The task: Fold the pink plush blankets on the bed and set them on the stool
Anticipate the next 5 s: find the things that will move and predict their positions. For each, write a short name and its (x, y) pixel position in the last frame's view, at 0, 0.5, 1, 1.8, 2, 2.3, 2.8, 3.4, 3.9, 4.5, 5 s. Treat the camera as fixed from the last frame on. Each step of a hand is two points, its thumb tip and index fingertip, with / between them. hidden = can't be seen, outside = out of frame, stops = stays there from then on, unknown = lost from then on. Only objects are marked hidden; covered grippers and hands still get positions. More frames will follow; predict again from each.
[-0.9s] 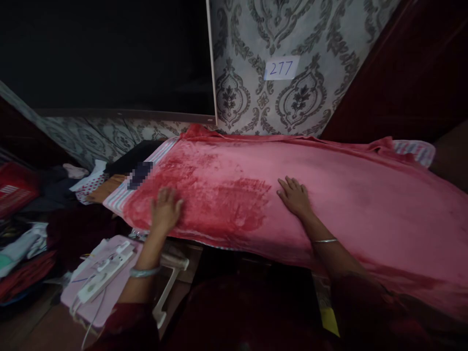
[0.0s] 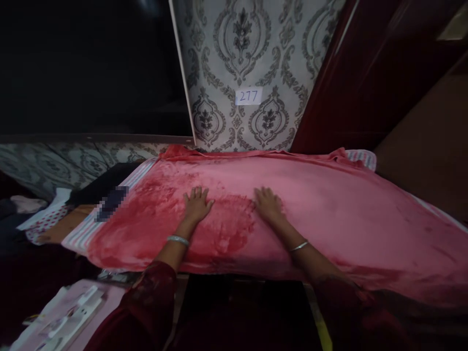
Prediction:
left hand: (211, 199)/(206, 189) (210, 198)/(205, 188) (211, 195)/(206, 186) (237, 196)/(235, 186) (237, 196)/(235, 186) (236, 196)/(235, 186) (236, 196)/(232, 187) (243, 198)/(240, 187) (262, 190)/(260, 180) (171, 199)/(167, 192) (168, 186)/(165, 180)
right hand: (253, 199)/(253, 190) (269, 203)/(269, 192) (364, 212)/(370, 206) (415, 218)/(418, 215) (399, 208)/(401, 203) (270, 198)/(268, 187) (388, 196)/(389, 191) (290, 186)/(287, 178) (288, 189)/(285, 183) stops

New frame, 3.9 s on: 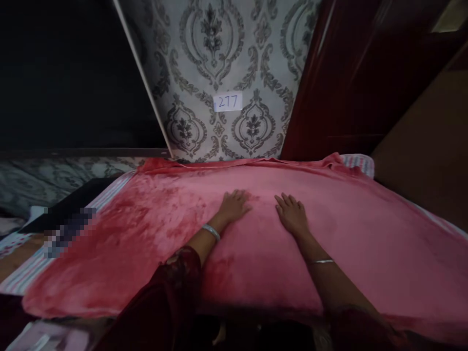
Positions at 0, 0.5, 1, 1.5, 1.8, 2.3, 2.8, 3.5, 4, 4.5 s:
left hand: (248, 209)/(247, 197) (141, 225)/(140, 216) (140, 208)/(140, 201) (137, 207)/(136, 201) (138, 205)/(137, 199) (137, 201)/(137, 198) (199, 203)/(199, 192) (212, 209)/(214, 199) (215, 216)/(216, 205) (163, 219)/(160, 209)
right hand: (278, 206)/(275, 198) (278, 208)/(275, 200) (277, 210)/(276, 201) (192, 208)/(192, 198) (154, 219)/(156, 209) (359, 233)/(368, 230) (264, 217)/(264, 203) (461, 258)/(461, 253) (260, 211)/(259, 199) (259, 216)/(259, 205)

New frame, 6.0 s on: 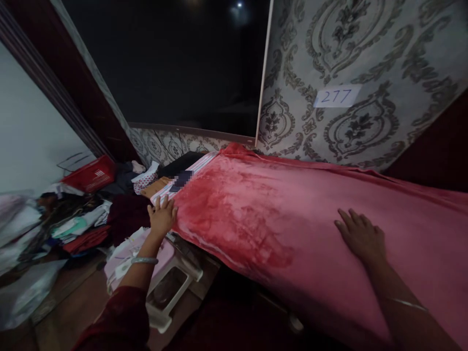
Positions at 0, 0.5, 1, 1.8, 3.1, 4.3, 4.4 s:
left hand: (176, 206)/(175, 198) (261, 217)/(262, 203) (218, 210)/(218, 198) (197, 198)/(189, 190) (235, 169)/(232, 163) (256, 181)/(258, 174) (242, 174)/(242, 168)
right hand: (339, 220)/(339, 210) (268, 220)/(269, 207) (256, 236)/(249, 218) (305, 213)/(305, 203) (300, 207)/(300, 198) (302, 207)/(301, 199) unknown

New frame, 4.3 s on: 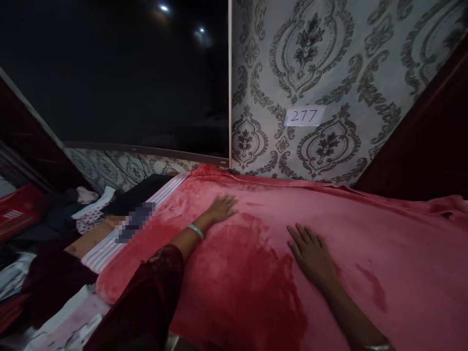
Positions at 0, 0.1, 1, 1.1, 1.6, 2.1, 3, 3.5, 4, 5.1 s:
left hand: (236, 212)/(238, 202) (219, 204)/(218, 195) (156, 261)/(153, 246) (141, 278)/(139, 258) (202, 243)/(198, 223) (163, 268)/(155, 252) (185, 304)/(183, 272) (180, 300)/(180, 273) (212, 302)/(214, 274) (264, 250)/(259, 231)

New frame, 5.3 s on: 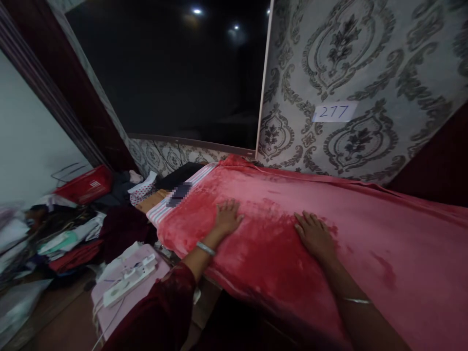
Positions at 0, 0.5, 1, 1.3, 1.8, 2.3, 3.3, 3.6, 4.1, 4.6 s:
pink plush blanket: (318, 244) (318, 244) (314, 236) (316, 237) (318, 240) (318, 241) (317, 242) (317, 244) (324, 247) (306, 242)
left hand: (242, 216)/(238, 203) (200, 192)/(200, 189) (199, 183)/(197, 185) (198, 185)/(196, 185) (203, 186)/(205, 184) unknown
right hand: (298, 225)/(295, 216) (297, 225)/(295, 216) (297, 224)/(295, 216) (297, 224)/(294, 215) (299, 223)/(296, 215) (296, 223)/(289, 218) (255, 210)/(255, 210) (258, 209)/(257, 211) (257, 208)/(256, 210) (328, 225)/(324, 218)

